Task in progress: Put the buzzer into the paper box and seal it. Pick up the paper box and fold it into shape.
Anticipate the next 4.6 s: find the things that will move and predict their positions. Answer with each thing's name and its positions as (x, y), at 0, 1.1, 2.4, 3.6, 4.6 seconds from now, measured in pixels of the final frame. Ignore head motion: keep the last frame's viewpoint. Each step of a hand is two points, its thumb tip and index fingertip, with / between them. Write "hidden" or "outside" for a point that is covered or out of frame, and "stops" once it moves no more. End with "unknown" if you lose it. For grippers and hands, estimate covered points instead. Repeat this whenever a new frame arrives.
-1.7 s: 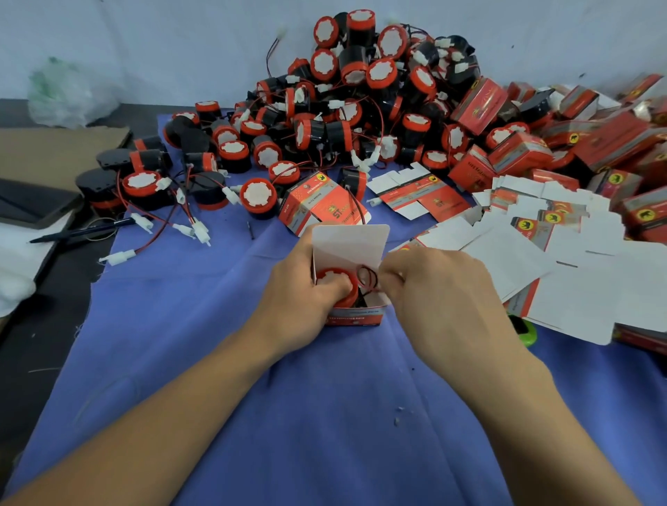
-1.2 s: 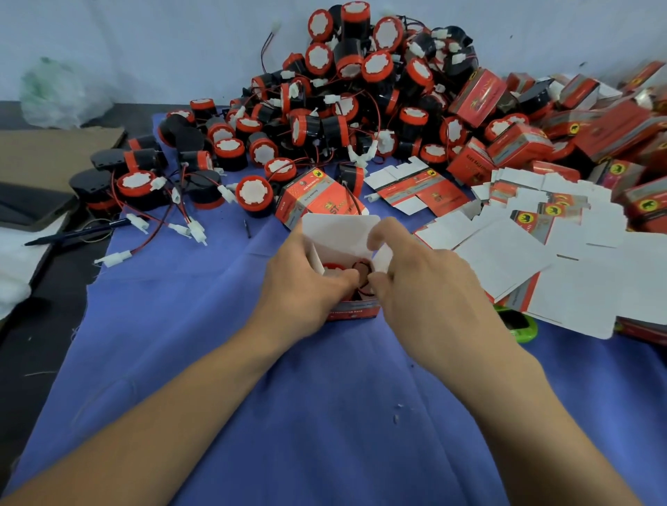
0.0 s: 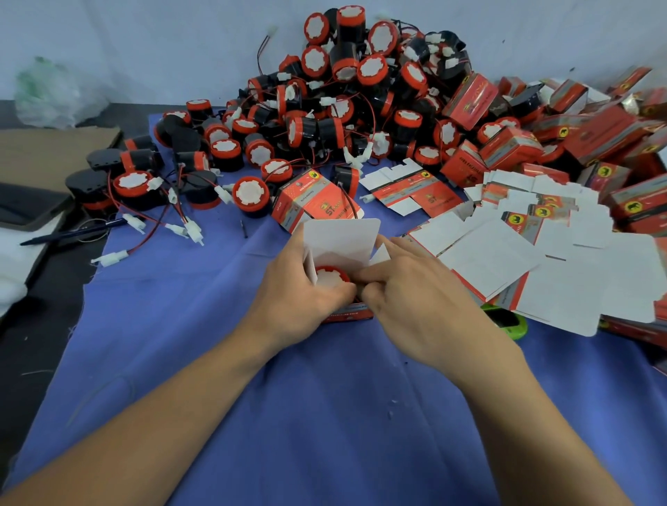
red paper box: (342, 280) (345, 283) (348, 299) (349, 298) hidden
red and white folding paper box: (477, 252) (477, 252) (477, 252) (477, 252) (441, 251)
left hand: (347, 282)/(338, 232) (332, 271)/(345, 246) (332, 311)/(352, 275) (345, 288)/(355, 275) (326, 267)/(343, 254)
right hand: (372, 279)/(350, 291) (361, 267)/(350, 247) (360, 324)/(350, 276) (345, 327)/(364, 290) (382, 280)/(382, 266)

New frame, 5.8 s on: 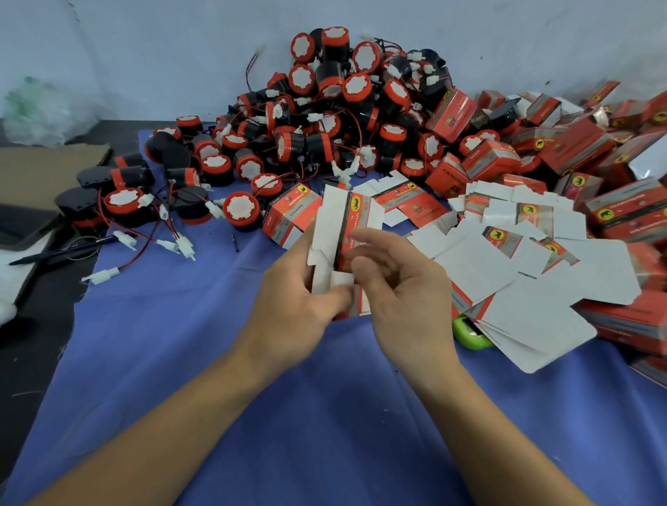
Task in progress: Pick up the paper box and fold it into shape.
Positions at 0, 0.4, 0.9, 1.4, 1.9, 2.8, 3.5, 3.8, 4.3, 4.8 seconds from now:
red and white folding paper box: (342, 248) (332, 253) (328, 258) (339, 272) (363, 265) (328, 276) (352, 272) (355, 280) (353, 285) (355, 279)
left hand: (348, 284)/(353, 223) (322, 255)/(345, 247) (332, 277)/(318, 206) (315, 285)/(310, 234) (362, 298)/(349, 225) (326, 276)/(336, 244) (362, 293)/(341, 217) (375, 303)/(356, 224) (370, 305)/(351, 235) (372, 280)/(351, 208)
right hand: (363, 259)/(351, 236) (324, 306)/(340, 223) (356, 284)/(351, 213) (386, 259)/(373, 238) (400, 263)/(378, 250) (366, 253)/(340, 251) (380, 247)/(367, 270) (373, 249)/(356, 282) (370, 252)/(348, 282) (367, 255)/(352, 266)

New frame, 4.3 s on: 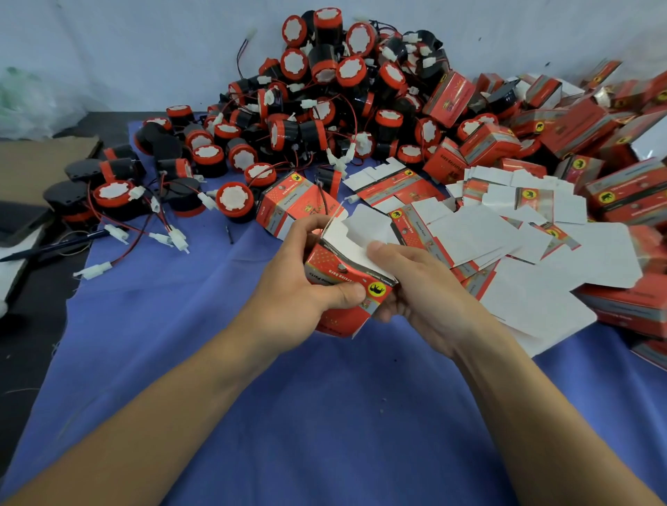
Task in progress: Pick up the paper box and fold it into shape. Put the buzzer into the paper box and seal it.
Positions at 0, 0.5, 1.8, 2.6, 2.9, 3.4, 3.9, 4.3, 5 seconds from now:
red and white folding paper box: (350, 273) (351, 268) (332, 302) (340, 304) (336, 282) (321, 255) (286, 253) stops
red paper box with loose lid: (296, 203) (296, 203) (296, 203) (296, 203) (296, 203) (296, 203) (296, 203) (283, 194) (288, 197)
left hand: (367, 294)/(347, 222) (369, 268)/(346, 195) (329, 287)/(346, 268) (342, 277)/(363, 257) (300, 228)/(331, 219) (308, 236)/(317, 221) (258, 225)/(272, 238) (259, 220)/(274, 222) (259, 223)/(279, 234)
right hand: (367, 240)/(345, 271) (364, 243)/(348, 254) (342, 267)/(332, 286) (360, 244)/(361, 293) (347, 262)/(343, 245) (350, 279)/(321, 280) (347, 171)/(350, 206) (307, 180)/(306, 177) (333, 193)/(338, 194)

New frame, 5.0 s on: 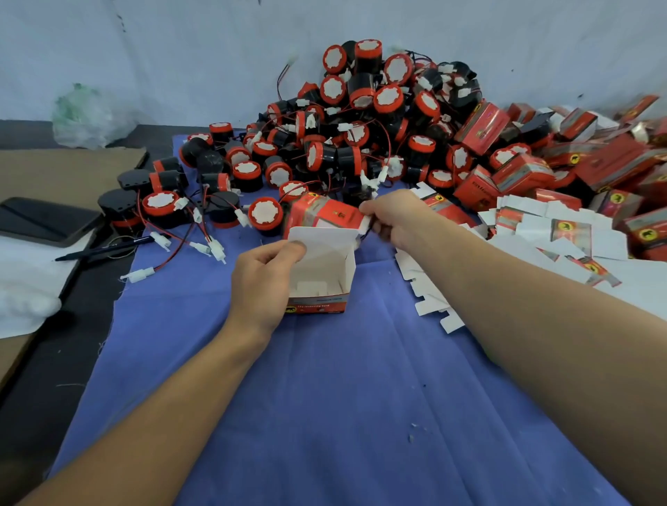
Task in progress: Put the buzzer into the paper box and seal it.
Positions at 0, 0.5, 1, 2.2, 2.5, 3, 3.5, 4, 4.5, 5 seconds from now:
red and white folding paper box: (319, 273) (312, 269) (313, 271) (351, 286) (351, 286) (351, 291) (356, 292) (352, 289) (356, 292) (361, 297)
red and black buzzer with wire: (354, 198) (386, 281) (382, 295) (342, 285) (336, 285) (336, 290) (344, 295) (341, 293) (344, 295) (351, 300)
red paper box with loose lid: (323, 215) (352, 223) (341, 224) stops
left hand: (298, 240)/(315, 251) (280, 242)/(274, 275) (284, 244)/(273, 275) (315, 255)/(350, 257) (348, 282)/(345, 238) (349, 305)/(351, 250) (363, 299)/(356, 248) (367, 297)/(352, 249) (356, 302)/(359, 259) (363, 301)/(370, 265)
right hand: (365, 213)/(370, 215) (439, 301)/(424, 303) (367, 304)/(373, 262) (382, 280)/(380, 276) (362, 277)/(356, 283) (392, 261)/(386, 246) (414, 248)/(416, 236) (375, 289)/(365, 292) (384, 291)/(375, 287) (382, 293)/(375, 290)

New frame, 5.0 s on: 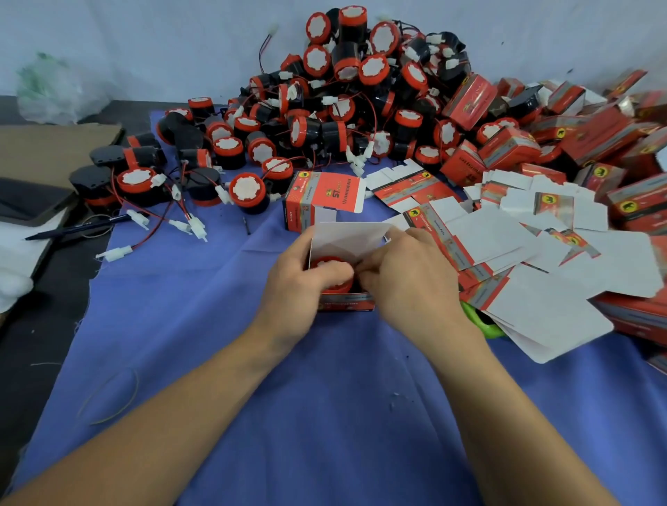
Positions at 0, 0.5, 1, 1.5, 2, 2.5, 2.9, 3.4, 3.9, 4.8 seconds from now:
red and white folding paper box: (344, 271) (344, 272) (342, 277) (343, 273) (345, 279) (344, 275) (347, 279) (352, 281) (339, 291) (350, 292)
red and black buzzer with wire: (333, 274) (334, 276) (333, 276) (334, 275) (340, 283) (343, 287) (345, 291) (348, 295) (337, 301) hidden
left hand: (344, 274)/(353, 238) (338, 273)/(348, 239) (339, 272)/(348, 244) (340, 275)/(347, 242) (351, 269)/(356, 250) (367, 278)/(357, 252) (369, 274)/(359, 246) (366, 270)/(354, 258) (337, 266)/(327, 274) (303, 282)/(344, 269)
right hand: (366, 267)/(359, 265) (403, 229)/(386, 213) (370, 248)/(366, 240) (379, 255)/(368, 251) (382, 255)/(357, 269) (367, 279)/(360, 272) (377, 268)/(345, 274) (392, 236)/(369, 238) (352, 272)/(340, 254) (388, 286)/(346, 267)

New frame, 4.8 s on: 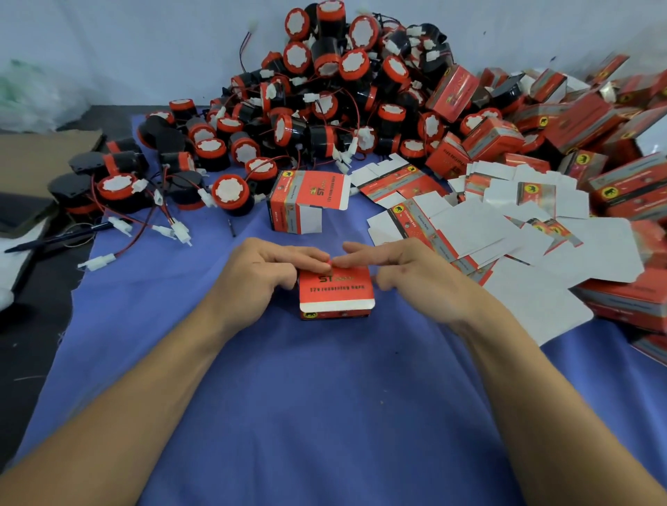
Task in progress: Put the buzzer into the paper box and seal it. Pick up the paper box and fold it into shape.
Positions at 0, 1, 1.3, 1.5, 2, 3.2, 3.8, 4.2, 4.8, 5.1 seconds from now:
red and white folding paper box: (448, 227) (448, 227) (448, 227) (448, 227) (420, 193) (343, 264) (341, 290) (330, 289) (331, 265) (321, 253)
left hand: (288, 282)/(328, 267) (330, 284)/(336, 267) (322, 279)/(335, 271) (337, 284)/(349, 262) (282, 226)/(295, 219) (325, 261)/(333, 240) (317, 244)/(339, 255) (303, 244)/(319, 233) (294, 205)/(321, 205) (288, 195)/(304, 159)
right hand: (374, 281)/(331, 265) (354, 282)/(332, 266) (353, 288)/(332, 267) (351, 288)/(333, 249) (409, 201)/(403, 186) (376, 238)/(372, 262) (339, 272)/(342, 193) (344, 282)/(323, 223) (342, 275)/(331, 199) (340, 253)/(336, 255)

